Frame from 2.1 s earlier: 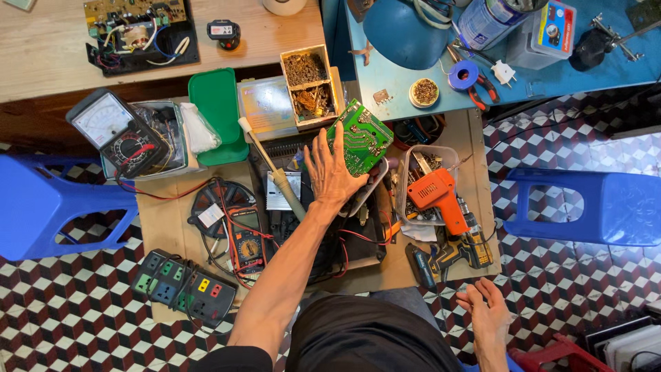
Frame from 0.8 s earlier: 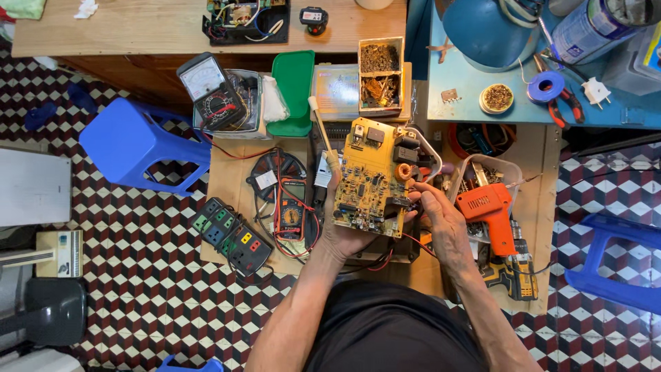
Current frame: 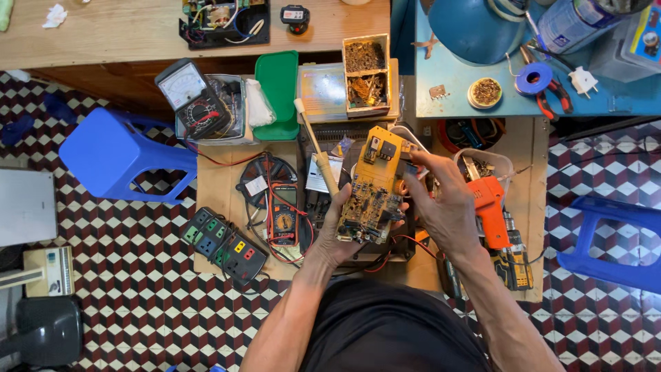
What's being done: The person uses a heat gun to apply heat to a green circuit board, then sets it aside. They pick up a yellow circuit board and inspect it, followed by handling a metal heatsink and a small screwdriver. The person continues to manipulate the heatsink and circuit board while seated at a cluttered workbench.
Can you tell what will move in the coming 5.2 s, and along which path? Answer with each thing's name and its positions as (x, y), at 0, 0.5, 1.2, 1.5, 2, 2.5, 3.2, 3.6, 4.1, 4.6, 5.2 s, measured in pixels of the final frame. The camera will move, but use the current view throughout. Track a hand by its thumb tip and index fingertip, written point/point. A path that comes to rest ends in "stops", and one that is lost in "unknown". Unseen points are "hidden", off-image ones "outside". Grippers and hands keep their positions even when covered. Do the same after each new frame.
yellow circuit board with green underside: (376, 186) (384, 201) (388, 202) (387, 202) (385, 201) (389, 193) (391, 196) (389, 198) (394, 195) (401, 196) (407, 202)
left hand: (345, 181)/(393, 183) (369, 202)/(394, 201) (385, 209)/(392, 189) (385, 208)/(391, 189) (382, 209)/(386, 189) (377, 195)/(393, 186) (354, 175)/(413, 176) (353, 177)/(407, 176) (378, 184)/(410, 186) (397, 201)/(398, 184) (407, 223)/(395, 189)
right hand: (408, 179)/(416, 154) (405, 174)/(409, 154) (415, 177)/(422, 158) (416, 175)/(422, 158) (412, 176)/(417, 159) (417, 176)/(419, 159) (444, 179)/(437, 169) (433, 187)/(425, 177) (425, 192)/(417, 183) (430, 187)/(422, 180) (422, 164)/(412, 157)

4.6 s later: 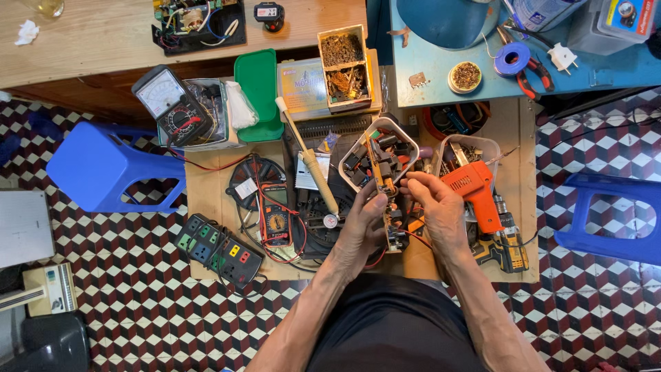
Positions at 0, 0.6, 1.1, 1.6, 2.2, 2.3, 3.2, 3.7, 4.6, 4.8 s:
yellow circuit board with green underside: (385, 193) (390, 200) (389, 202) (391, 213) (388, 222) (388, 223) (385, 221) (377, 225) (378, 222) (377, 218)
left hand: (378, 200)/(382, 181) (390, 222)/(380, 186) (391, 227)/(377, 188) (392, 231)/(384, 196) (388, 236)/(382, 207) (386, 236)/(380, 208) (379, 231)/(384, 207) (335, 208)/(396, 206) (340, 198)/(400, 200) (334, 195)/(393, 200)
right hand: (414, 181)/(407, 174) (401, 160)/(391, 153) (397, 174)/(390, 154) (398, 170)/(391, 164) (390, 174)/(385, 175) (390, 174)/(386, 176) (391, 172)/(386, 173) (391, 170)/(384, 164) (399, 176)/(391, 173) (404, 173)/(393, 167)

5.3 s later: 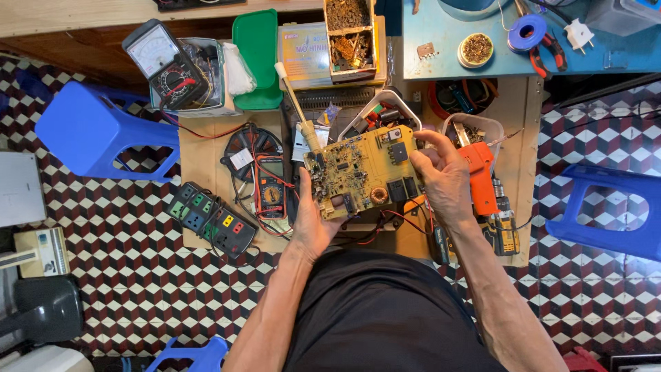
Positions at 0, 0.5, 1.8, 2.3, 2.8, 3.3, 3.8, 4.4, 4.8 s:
yellow circuit board with green underside: (366, 172) (346, 178) (352, 188) (351, 185) (357, 186) (357, 186) (359, 186) (307, 204) (277, 220)
left hand: (300, 169)/(342, 167) (287, 167)/(317, 159) (294, 174)/(320, 170) (306, 189)/(339, 186) (324, 195)/(338, 222) (320, 194)/(342, 219) (316, 191)/(346, 204) (254, 209)/(280, 198) (226, 238)/(264, 221)
right hand: (414, 154)/(414, 135) (397, 168)/(395, 150) (402, 181)/(401, 169) (382, 172)/(395, 157) (387, 169)/(398, 157) (387, 170)/(396, 157) (386, 171)/(395, 160) (398, 163)/(398, 161) (326, 201)/(319, 204)

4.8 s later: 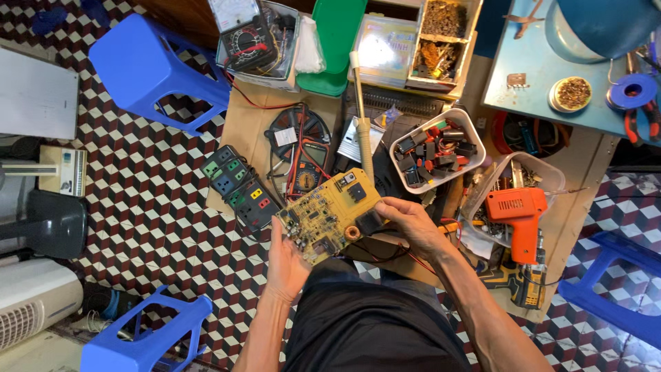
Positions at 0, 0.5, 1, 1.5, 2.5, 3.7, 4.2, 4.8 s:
yellow circuit board with green underside: (328, 215) (298, 225) (270, 206) (264, 209) (295, 186) (332, 160) stops
soldering iron with cream handle: (362, 126) (362, 126) (382, 127) (373, 129) stops
finned aluminium heatsink: (359, 141) (359, 141) (359, 141) (356, 145) (386, 147) (424, 175) (407, 198) (399, 203)
orange soldering gun: (518, 211) (518, 211) (518, 211) (518, 211) (518, 211) (518, 211) (510, 208) outside
left hand: (270, 220)/(308, 211) (262, 188)/(318, 205) (239, 176)/(295, 184) (228, 180)/(287, 187) (270, 161)/(304, 170) (445, 173)/(456, 176) (426, 189)/(427, 191) (405, 190)/(419, 195)
right hand: (380, 208)/(368, 208) (353, 179)/(350, 187) (382, 167)/(394, 164) (345, 157)/(347, 121) (388, 129)/(394, 133) (467, 211)/(453, 203) (510, 240)/(522, 238) outside

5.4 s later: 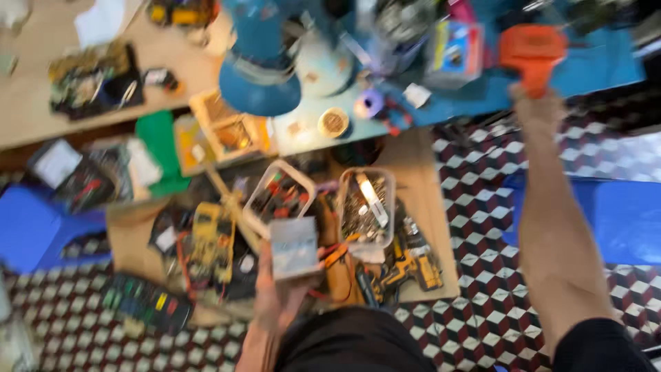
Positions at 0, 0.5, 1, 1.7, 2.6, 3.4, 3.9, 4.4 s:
finned aluminium heatsink: (293, 247) (288, 238) (280, 239) (284, 232) (275, 221) (273, 223) (276, 222) (243, 223)
orange soldering gun: (533, 52) (468, 93) stops
left hand: (261, 245)/(304, 236) (263, 235)/(294, 226) (261, 237)/(286, 222) (265, 229)/(294, 232) (257, 219)/(282, 219) (256, 224)/(280, 215) (256, 218)/(284, 214) (218, 221)/(254, 209)
right hand: (512, 81)/(537, 85) (289, 232)/(291, 231) (284, 239)/(287, 237) (291, 234)/(293, 233) (283, 222)/(285, 219) (275, 226)/(281, 218) (280, 227)/(286, 220) (373, 214)/(377, 212)

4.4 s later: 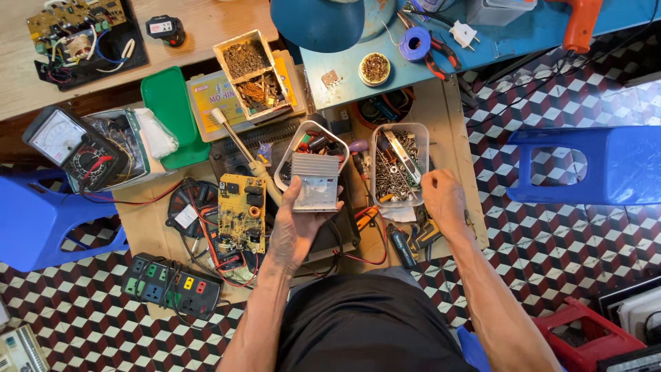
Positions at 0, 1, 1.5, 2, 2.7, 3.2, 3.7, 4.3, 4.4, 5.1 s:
finned aluminium heatsink: (314, 183) (337, 193) (331, 197) (334, 201) (338, 196) (332, 205) (328, 210) (334, 211) stops
utility knife with metal blade track: (403, 156) (446, 135) (440, 147) stops
small screwdriver with dark red handle: (385, 148) (385, 148) (385, 148) (395, 148) (427, 165) (434, 165) (434, 165) (434, 165) (434, 165) hidden
metal tweezers: hidden (394, 152) (394, 152) (394, 152) (394, 152) (379, 149) (404, 148) (385, 173) (383, 178) (424, 158)
left hand: (293, 180)/(320, 170) (332, 199)/(340, 191) (328, 203)/(334, 195) (330, 208)/(337, 200) (335, 203)/(342, 195) (328, 212)/(335, 204) (324, 218)/(333, 210) (330, 218)/(338, 212) stops
right hand: (423, 177)/(425, 176) (443, 150)/(451, 143) (381, 176)/(392, 164) (399, 165)/(400, 173) (422, 181)/(424, 181) (370, 167)/(379, 158) (396, 170)/(401, 169) (380, 201)/(380, 193) (376, 201)/(375, 199) (407, 167)/(411, 164)

